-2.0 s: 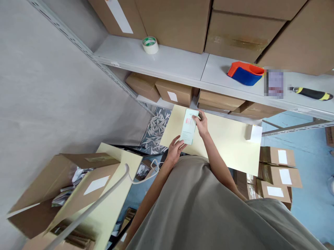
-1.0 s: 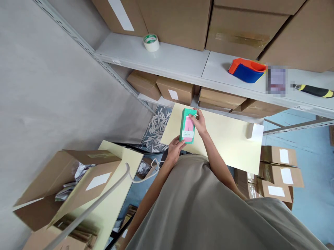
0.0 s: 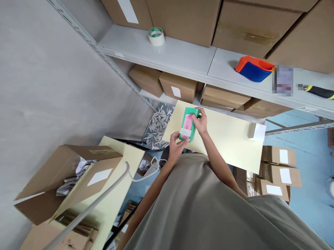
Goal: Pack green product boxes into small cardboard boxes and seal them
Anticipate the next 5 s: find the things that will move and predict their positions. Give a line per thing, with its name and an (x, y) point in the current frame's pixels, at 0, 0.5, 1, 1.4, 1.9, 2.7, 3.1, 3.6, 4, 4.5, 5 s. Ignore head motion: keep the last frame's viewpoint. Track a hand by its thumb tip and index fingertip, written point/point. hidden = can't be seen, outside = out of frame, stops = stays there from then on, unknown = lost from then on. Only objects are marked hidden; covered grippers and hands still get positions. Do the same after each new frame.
green product box with pink picture: (188, 124) (189, 125) (187, 124) (187, 123) (180, 132) (188, 125) (189, 131) (181, 122) (180, 116) (181, 113) (183, 113)
left hand: (187, 139)/(178, 133) (186, 138)/(180, 134) (184, 136)/(176, 130) (179, 130)/(179, 132) (174, 123)/(177, 126) (188, 116)/(181, 109) (186, 123)/(183, 120) (174, 123)/(172, 124) (176, 120)/(172, 119) (162, 134)/(159, 134) (103, 189)/(102, 188)
right hand: (190, 114)/(193, 109) (193, 113)/(194, 111) (195, 111)/(195, 110) (193, 112)/(195, 109) (184, 143)/(184, 142) (197, 120)/(191, 130) (199, 128)/(193, 135) (186, 113)/(189, 113) (182, 106)/(184, 104) (175, 119)/(176, 118) (116, 174)/(121, 167)

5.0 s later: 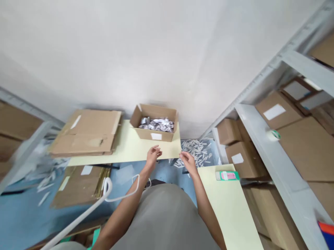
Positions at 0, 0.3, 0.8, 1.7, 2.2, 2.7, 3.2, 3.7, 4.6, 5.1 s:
small brown cardboard box: (86, 132) (86, 132) (93, 133) (140, 111) (203, 172) (233, 207) (237, 205) (242, 208) (244, 213) (243, 212)
left hand: (161, 148)/(159, 146) (103, 152)/(98, 154) (85, 151)/(82, 153) (93, 135)/(96, 134) (179, 154)/(177, 151) (227, 180)/(227, 176) (230, 183)/(229, 180) (235, 196)/(235, 185) (237, 198)/(244, 189) (238, 192)/(236, 184)
right hand: (180, 155)/(180, 153) (142, 153)/(145, 152) (113, 158)/(120, 157) (162, 137)/(174, 130) (224, 209)/(228, 206) (248, 247)/(243, 248) (245, 238)/(240, 239) (260, 233)/(252, 227) (253, 238)/(266, 234) (256, 235)/(259, 232)

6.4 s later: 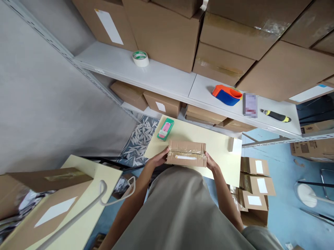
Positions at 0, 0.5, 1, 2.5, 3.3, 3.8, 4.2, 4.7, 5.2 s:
orange and blue tape dispenser: (227, 95) (227, 95) (227, 95) (227, 95) (209, 116) (192, 144) (187, 153) (188, 154) (188, 155)
left hand: (170, 149)/(175, 147) (168, 148)/(172, 140) (170, 147)/(173, 150) (186, 128)/(186, 123) (193, 135)/(193, 132) (187, 154)/(186, 153) (183, 144)/(182, 144) (182, 145)/(183, 145) (182, 147)/(180, 147)
right hand: (205, 151)/(196, 149) (206, 151)/(198, 141) (204, 150)/(193, 152) (213, 125)/(214, 120) (205, 120)/(207, 118) (188, 151)/(186, 147) (185, 161)/(185, 156) (188, 163)/(188, 157) (189, 164)/(189, 158)

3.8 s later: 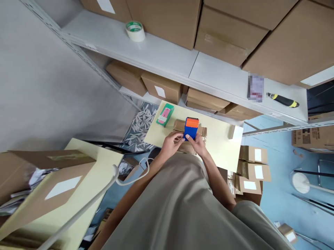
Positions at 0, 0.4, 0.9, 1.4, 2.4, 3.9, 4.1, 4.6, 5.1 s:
orange and blue tape dispenser: (191, 128) (185, 137) (187, 138) (187, 140) (198, 138) (201, 133) (222, 138) (222, 142) (217, 141)
left hand: (186, 138)/(184, 137) (181, 127)/(181, 128) (180, 127)/(181, 128) (180, 129)/(179, 131) (168, 126)/(166, 130) (176, 128)/(173, 128) stops
right hand: (187, 135)/(185, 131) (183, 145)/(184, 140) (186, 147)/(187, 141) (187, 148)/(188, 142) (197, 141)/(203, 142) (197, 136)/(206, 139) (218, 140)/(228, 143) (214, 144)/(223, 146) (212, 142)/(216, 143)

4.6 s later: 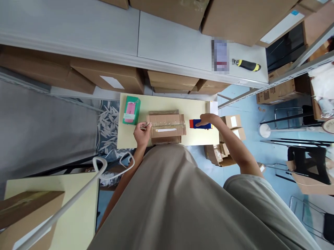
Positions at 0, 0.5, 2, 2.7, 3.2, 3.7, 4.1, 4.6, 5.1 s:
small brown cardboard box: (166, 127) (166, 127) (166, 127) (166, 127) (167, 127) (166, 128) (165, 120) (162, 122) (165, 124)
orange and blue tape dispenser: (200, 124) (196, 123) (167, 44) (175, 51) stops
left hand: (150, 124)/(146, 124) (149, 124)/(145, 124) (168, 94)/(171, 77) (157, 127)/(149, 125) (148, 126)/(150, 127) (146, 137)/(149, 129) (139, 121)/(143, 118) (157, 132)/(141, 118) (152, 134)/(138, 120)
right hand: (194, 129)/(202, 127) (192, 126)/(195, 125) (165, 51)/(174, 46) (174, 125)/(185, 120) (184, 125)/(182, 124) (185, 131)/(184, 130) (188, 119)/(182, 119) (175, 124)/(178, 118) (186, 124)/(185, 126)

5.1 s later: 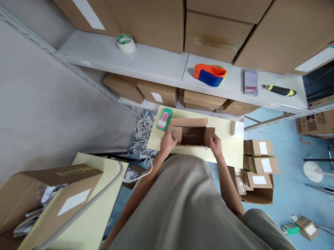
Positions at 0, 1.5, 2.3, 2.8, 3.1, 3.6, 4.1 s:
small brown cardboard box: (190, 133) (71, 224) (38, 249) (49, 236) (53, 233) (60, 227) (57, 230)
left hand: (177, 140)/(169, 126) (69, 240)/(75, 235) outside outside/(28, 249) outside/(29, 247) (33, 248)/(34, 245) (31, 249)/(33, 245)
right hand: (209, 135)/(208, 138) (91, 195)/(102, 188) (51, 204)/(49, 195) (33, 212)/(34, 209) (49, 199)/(50, 196) (44, 199)/(50, 196) (53, 223)/(57, 221)

